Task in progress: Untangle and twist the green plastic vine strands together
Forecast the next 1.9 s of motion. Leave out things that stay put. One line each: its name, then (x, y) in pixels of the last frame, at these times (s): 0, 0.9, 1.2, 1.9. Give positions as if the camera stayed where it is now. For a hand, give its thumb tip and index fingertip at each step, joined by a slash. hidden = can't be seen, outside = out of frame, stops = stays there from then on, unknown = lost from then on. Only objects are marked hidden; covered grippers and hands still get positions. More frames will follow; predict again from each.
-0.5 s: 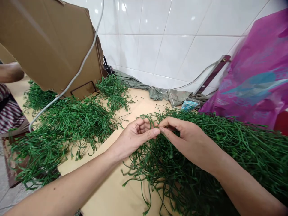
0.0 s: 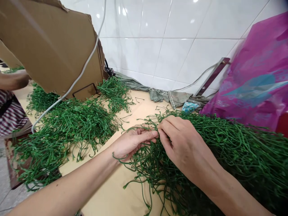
bunch of green plastic vine strands: (146, 144) (150, 145) (143, 160) (145, 144)
left hand: (164, 132)/(158, 136) (163, 143)/(153, 150) (158, 171)/(154, 168) (160, 127)/(158, 128)
right hand: (159, 130)/(159, 139) (160, 133)/(162, 148) (175, 143)/(181, 165) (161, 130)/(150, 130)

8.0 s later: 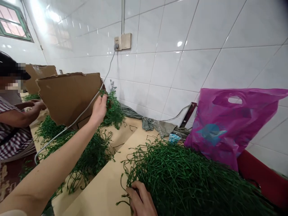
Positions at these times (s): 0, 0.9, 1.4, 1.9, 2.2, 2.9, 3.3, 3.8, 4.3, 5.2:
bunch of green plastic vine strands: (112, 111) (123, 136) (137, 133) (154, 129) (154, 124) (158, 134) (159, 135) (154, 132) (154, 139) (157, 139)
left hand: (106, 94)/(110, 98) (123, 123)/(128, 127) (125, 132)/(122, 121) (149, 124)/(153, 125) (148, 117)/(148, 119) (154, 128)/(154, 131) (154, 130)/(152, 137) (152, 121)/(152, 128) (154, 131)/(158, 136) (156, 128)/(156, 133)

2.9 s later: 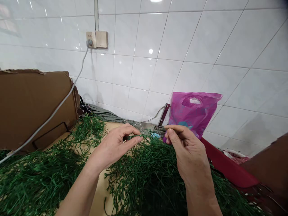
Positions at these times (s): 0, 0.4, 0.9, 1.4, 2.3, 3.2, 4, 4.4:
bunch of green plastic vine strands: (146, 141) (148, 143) (143, 140) (143, 147) (146, 147) (147, 149) (142, 151) (144, 152)
left hand: (142, 136)/(142, 138) (143, 139)/(141, 145) (140, 129)/(139, 135) (143, 139)/(146, 143) (144, 136)/(144, 141) (147, 143)/(145, 150) (145, 136)/(141, 148) (146, 143)/(146, 145)
right hand: (168, 129)/(165, 127) (164, 129)/(161, 130) (162, 132)/(156, 132) (149, 138)/(144, 135) (150, 139)/(148, 140) (152, 143)/(151, 149) (151, 135)/(145, 137) (151, 138)/(147, 139)

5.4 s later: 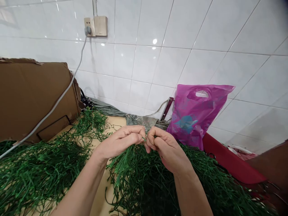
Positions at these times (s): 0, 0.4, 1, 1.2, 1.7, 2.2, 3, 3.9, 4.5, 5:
bunch of green plastic vine strands: (134, 154) (135, 143) (146, 143) (147, 142) (147, 146) (145, 146) (145, 143) (141, 138) (144, 143) (144, 149)
left hand: (143, 136)/(141, 146) (136, 122)/(140, 129) (146, 132)/(144, 132) (146, 132)/(144, 134) (146, 135)/(146, 139) (147, 135)/(146, 140) (145, 134)/(143, 136) (140, 125)/(137, 129) (145, 133)/(145, 136) (147, 141)/(144, 145)
right hand: (153, 143)/(154, 146) (162, 138)/(156, 138) (152, 130)/(149, 133) (153, 130)/(147, 135) (153, 137)/(150, 136) (152, 136)/(151, 137) (150, 134)/(147, 135) (157, 143)/(154, 141) (150, 134)/(145, 132) (154, 140)/(152, 145)

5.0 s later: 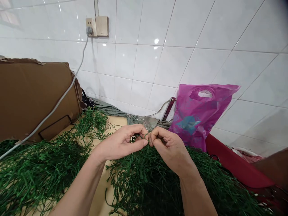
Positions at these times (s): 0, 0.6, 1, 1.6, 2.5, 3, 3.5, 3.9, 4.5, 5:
bunch of green plastic vine strands: (145, 150) (144, 138) (142, 143) (144, 143) (143, 135) (145, 141) (148, 144) (145, 142) (137, 141) (138, 143)
left hand: (148, 142)/(145, 145) (142, 125)/(140, 129) (145, 129)/(142, 134) (145, 131)/(143, 134) (143, 127)/(139, 131) (147, 131)/(144, 135) (157, 135)/(151, 142) (151, 127)/(145, 136) (137, 113)/(132, 126) (146, 119)/(145, 127)
right hand: (155, 140)/(154, 146) (166, 127)/(157, 125) (151, 136)/(147, 137) (152, 135)/(150, 138) (182, 133)/(178, 131) (155, 134)/(147, 138) (161, 130)/(156, 131) (155, 133)/(156, 146) (176, 133)/(175, 138) (144, 136)/(141, 130)

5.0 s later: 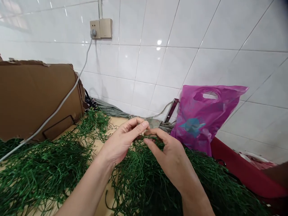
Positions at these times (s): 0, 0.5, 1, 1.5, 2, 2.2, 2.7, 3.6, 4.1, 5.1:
bunch of green plastic vine strands: (140, 146) (147, 138) (149, 137) (150, 141) (152, 141) (152, 140) (150, 142) (133, 161) (143, 144) (141, 138)
left hand: (148, 121)/(147, 129) (151, 129)/(150, 133) (150, 129)/(149, 136) (153, 134)/(150, 140) (153, 132)/(147, 139) (153, 132)/(147, 139) (149, 129)/(145, 136) (141, 130)/(131, 140) (147, 128)/(139, 138) (142, 124)/(138, 133)
right hand: (146, 138)/(143, 132) (161, 130)/(157, 132) (159, 132)/(154, 127) (162, 135)/(158, 134) (162, 129)/(158, 130) (160, 130)/(157, 133) (158, 135)/(157, 143) (194, 124)/(194, 147) (165, 137)/(163, 140) (177, 141)/(168, 140)

